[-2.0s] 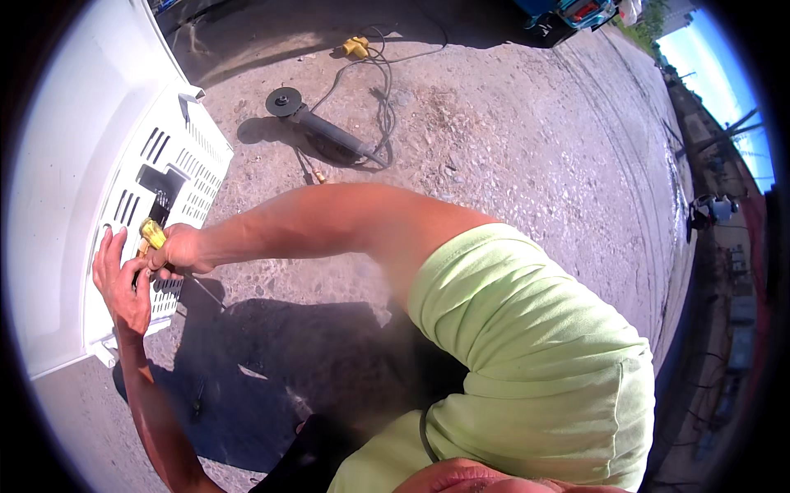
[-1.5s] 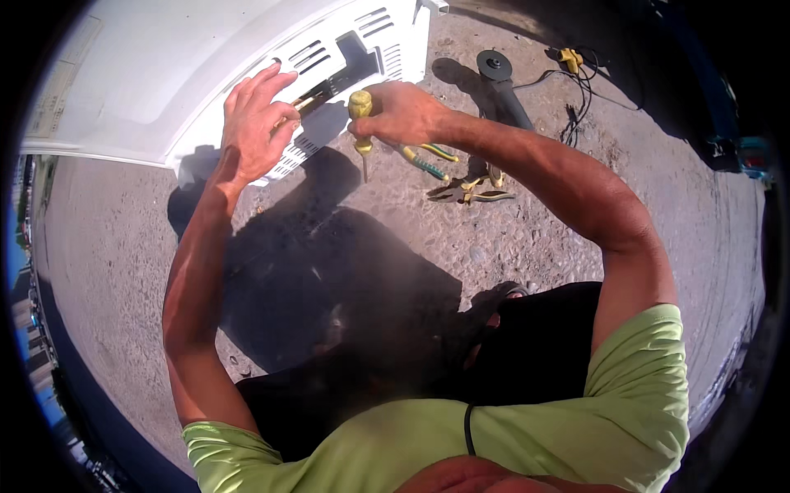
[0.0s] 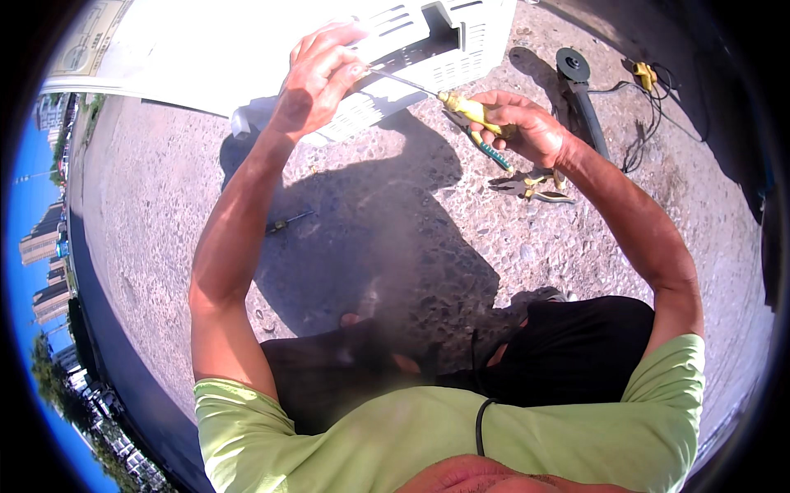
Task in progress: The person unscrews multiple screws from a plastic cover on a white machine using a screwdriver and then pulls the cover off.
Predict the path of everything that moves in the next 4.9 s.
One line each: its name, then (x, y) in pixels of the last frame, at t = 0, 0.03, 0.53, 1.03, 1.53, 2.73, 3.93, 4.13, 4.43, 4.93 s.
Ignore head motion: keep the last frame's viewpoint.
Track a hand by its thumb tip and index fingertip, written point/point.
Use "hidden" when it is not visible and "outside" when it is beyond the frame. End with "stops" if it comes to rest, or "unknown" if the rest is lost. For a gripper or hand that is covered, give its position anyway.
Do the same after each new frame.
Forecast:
yellow-handled screwdriver: (447, 100) (446, 100) (446, 97) (446, 92) (450, 104) (503, 183) (442, 140) (438, 144) (455, 133) (447, 131)
left hand: (358, 66)/(359, 62) (358, 66)/(359, 62) (358, 67)/(360, 64) (357, 68)/(359, 64) (361, 74)/(367, 57) (371, 76)/(381, 56) (366, 75)/(375, 57) (369, 78)/(377, 60) (364, 80)/(372, 64) (361, 83)/(368, 69)
right hand: (490, 116)/(468, 106) (490, 116)/(468, 106) (482, 119)/(472, 104) (482, 106)/(469, 100) (470, 125)/(462, 115) (511, 194)/(516, 186) (446, 150)/(453, 145) (442, 153)/(450, 150) (452, 143)/(458, 138) (451, 140)/(456, 134)

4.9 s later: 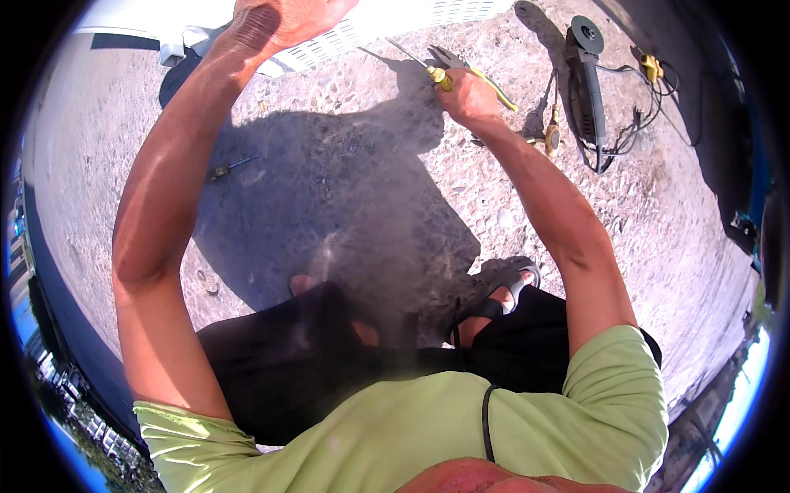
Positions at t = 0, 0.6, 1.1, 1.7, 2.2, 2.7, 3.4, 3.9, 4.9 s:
yellow-handled screwdriver: (433, 71) (447, 77) outside (412, 22) (420, 35) (418, 35) (414, 34) (412, 36) (510, 40)
right hand: (437, 82)/(443, 76) (426, 100)/(428, 98) outside (406, 38)/(388, 35) (430, 56)/(419, 31) (426, 53)/(418, 30) (424, 55)/(415, 34) (418, 58)/(413, 34) (507, 61)/(507, 40)

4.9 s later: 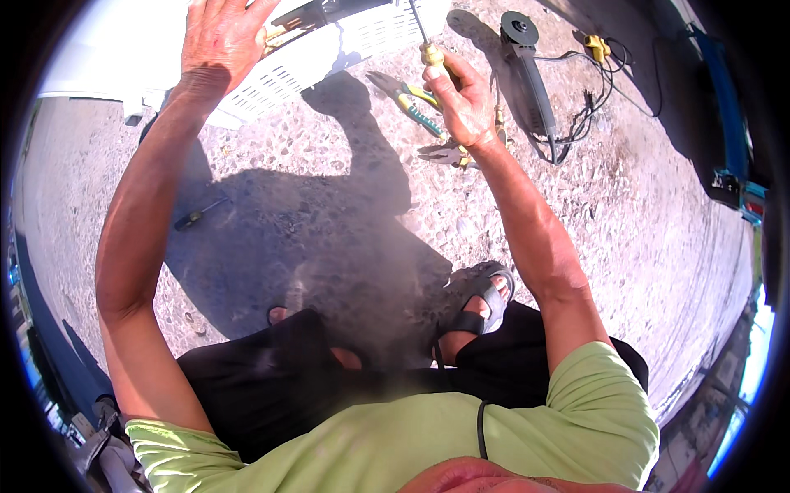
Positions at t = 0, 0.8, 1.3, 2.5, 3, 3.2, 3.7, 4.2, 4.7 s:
yellow-handled screwdriver: (430, 51) (434, 53) (431, 58) (444, 54) (468, 45) (474, 41) (479, 35) hidden hidden
left hand: (263, 16)/outside (266, 17)/outside (255, 26)/outside (250, 15)/outside (247, 14)/outside stops
right hand: (428, 72)/(429, 52) (433, 73)/(431, 54) (432, 78)/(427, 59) (442, 73)/(440, 53) (464, 61)/(463, 49) (475, 56)/(474, 47) (482, 40)/(478, 33) (488, 31)/(482, 23) (494, 19)/(492, 17)

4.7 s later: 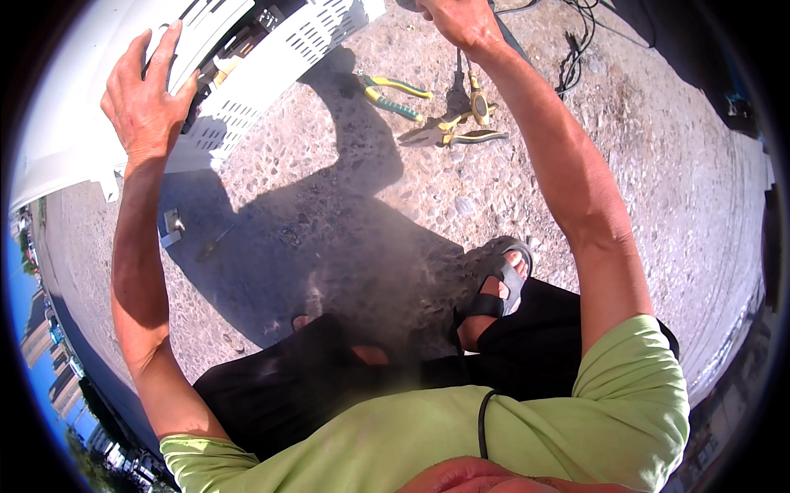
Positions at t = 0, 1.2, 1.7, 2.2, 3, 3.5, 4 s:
yellow-handled screwdriver: hidden hidden (439, 2) hidden hidden hidden outside

